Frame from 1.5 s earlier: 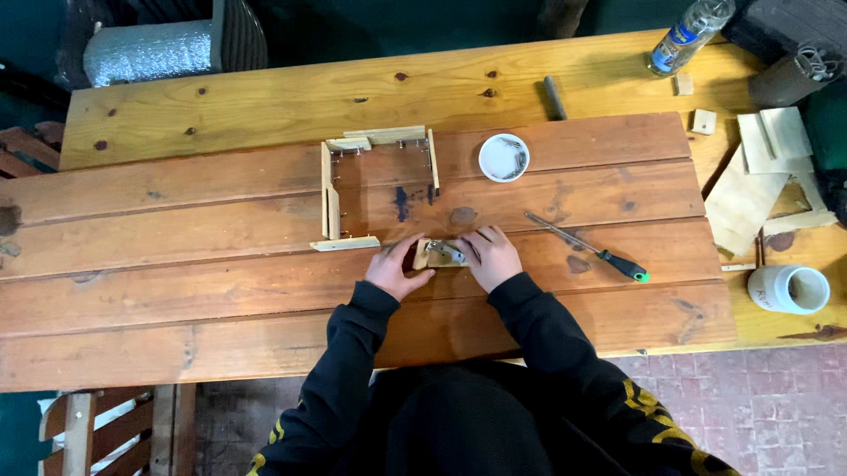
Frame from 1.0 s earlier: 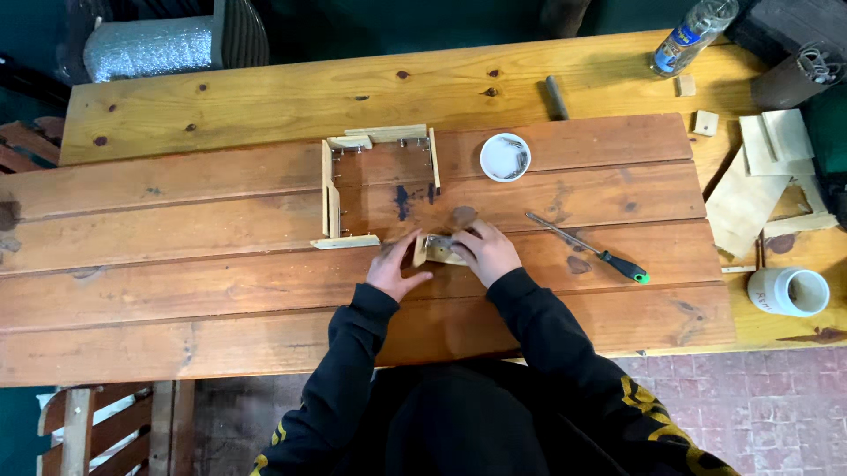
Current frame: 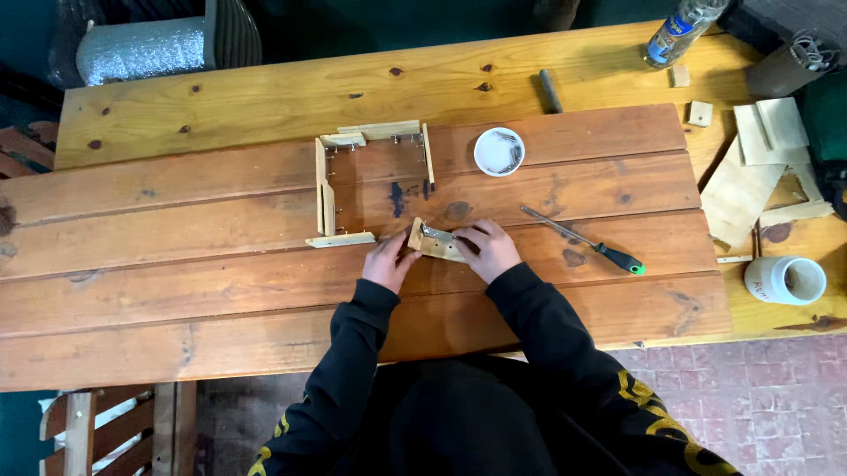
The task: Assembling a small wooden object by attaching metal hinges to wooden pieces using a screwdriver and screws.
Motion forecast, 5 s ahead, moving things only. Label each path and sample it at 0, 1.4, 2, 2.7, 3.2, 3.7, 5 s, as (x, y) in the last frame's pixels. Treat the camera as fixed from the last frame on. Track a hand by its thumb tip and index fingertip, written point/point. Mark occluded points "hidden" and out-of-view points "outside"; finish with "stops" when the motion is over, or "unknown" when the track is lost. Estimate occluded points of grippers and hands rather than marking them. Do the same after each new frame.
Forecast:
left hand: (423, 252)/(410, 229) (430, 266)/(449, 245) (433, 263)/(450, 246) (444, 260)/(451, 248) (450, 259)/(450, 251) (448, 258)/(445, 253) (441, 267)/(444, 250)
right hand: (455, 237)/(455, 234) (452, 264)/(455, 260) (451, 265)/(452, 261) (453, 264)/(455, 262) (497, 169)/(497, 163) (497, 163)/(498, 161) (448, 262)/(451, 261)

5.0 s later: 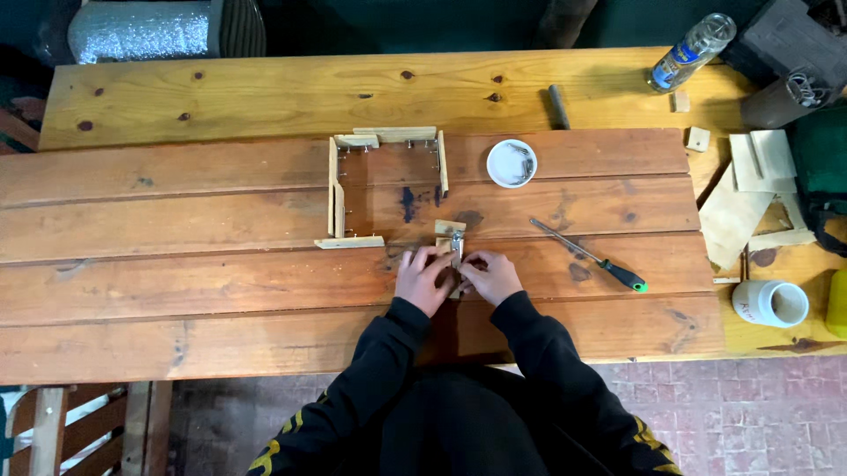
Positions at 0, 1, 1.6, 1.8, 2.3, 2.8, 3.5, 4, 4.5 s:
screwdriver with black and green handle: (601, 262) (597, 261) (516, 268) (515, 269) (508, 273) (477, 268) (488, 262) (479, 262) (567, 260)
right hand: (460, 267)/(462, 267) (605, 280)/(630, 264) (517, 261)/(537, 254) (518, 262)/(536, 255) (508, 263)/(529, 257) (479, 265)/(483, 248) (471, 249)/(526, 255) (474, 256)/(497, 247) (597, 244)/(607, 261)

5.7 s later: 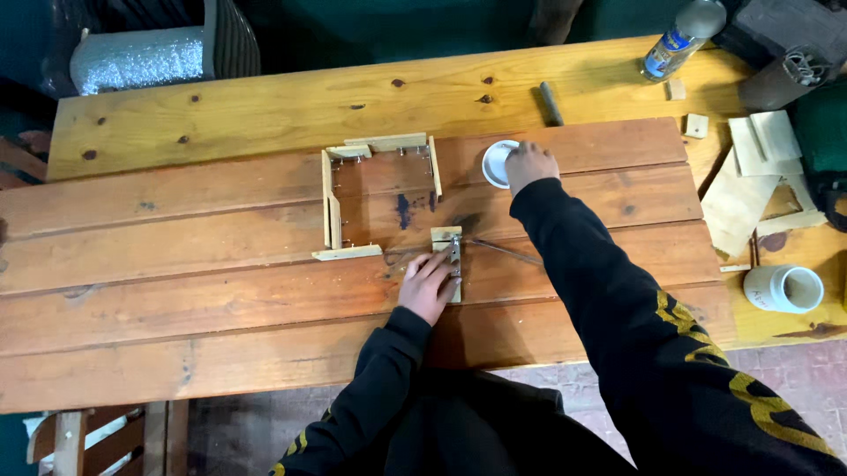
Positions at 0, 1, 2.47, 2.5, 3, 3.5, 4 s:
screwdriver with black and green handle: (524, 258) (524, 258) (524, 258) (524, 258) (542, 262) (476, 251) (473, 250)
left hand: (460, 279)/(456, 269) (459, 279)/(451, 271) (448, 254)/(449, 249) stops
right hand: (524, 165)/(518, 163) (461, 252)/(459, 248) (452, 252)/(458, 249) (452, 251)/(458, 249) (562, 280)/(580, 258) (494, 252)/(513, 234) (492, 248)/(514, 230)

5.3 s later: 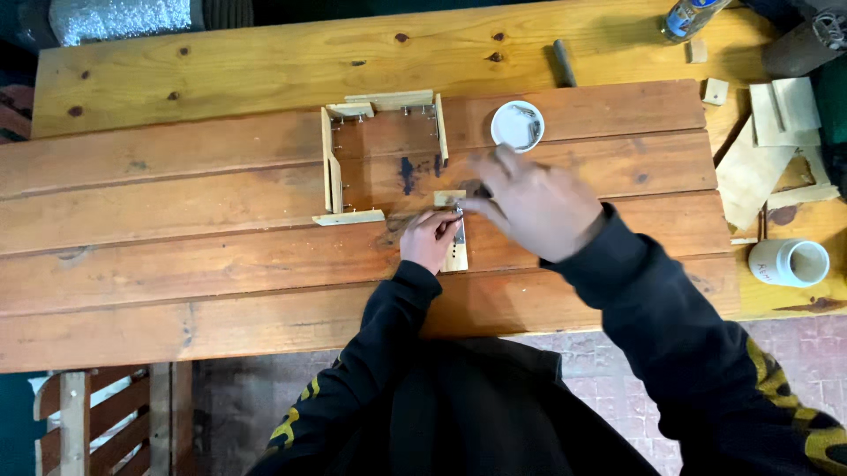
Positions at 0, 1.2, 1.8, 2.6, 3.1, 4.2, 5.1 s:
wooden corner piece with metal hinge: (454, 230) (454, 230) (453, 229) (454, 228) (453, 225) (448, 219) (431, 207)
screwdriver with black and green handle: (482, 193) (487, 196) (503, 212) (579, 216) stops
left hand: (458, 223)/(457, 219) (457, 227)/(453, 220) (455, 222)/(455, 217) (463, 274)/(455, 242) (460, 269)/(456, 246) (403, 236)/(403, 228) (396, 218)/(392, 217)
right hand: (466, 202)/(472, 163) (474, 200)/(511, 185) (494, 210)/(525, 207) (506, 221)/(510, 197) (464, 216)/(465, 199) (462, 220)/(458, 209) (442, 213)/(453, 195)

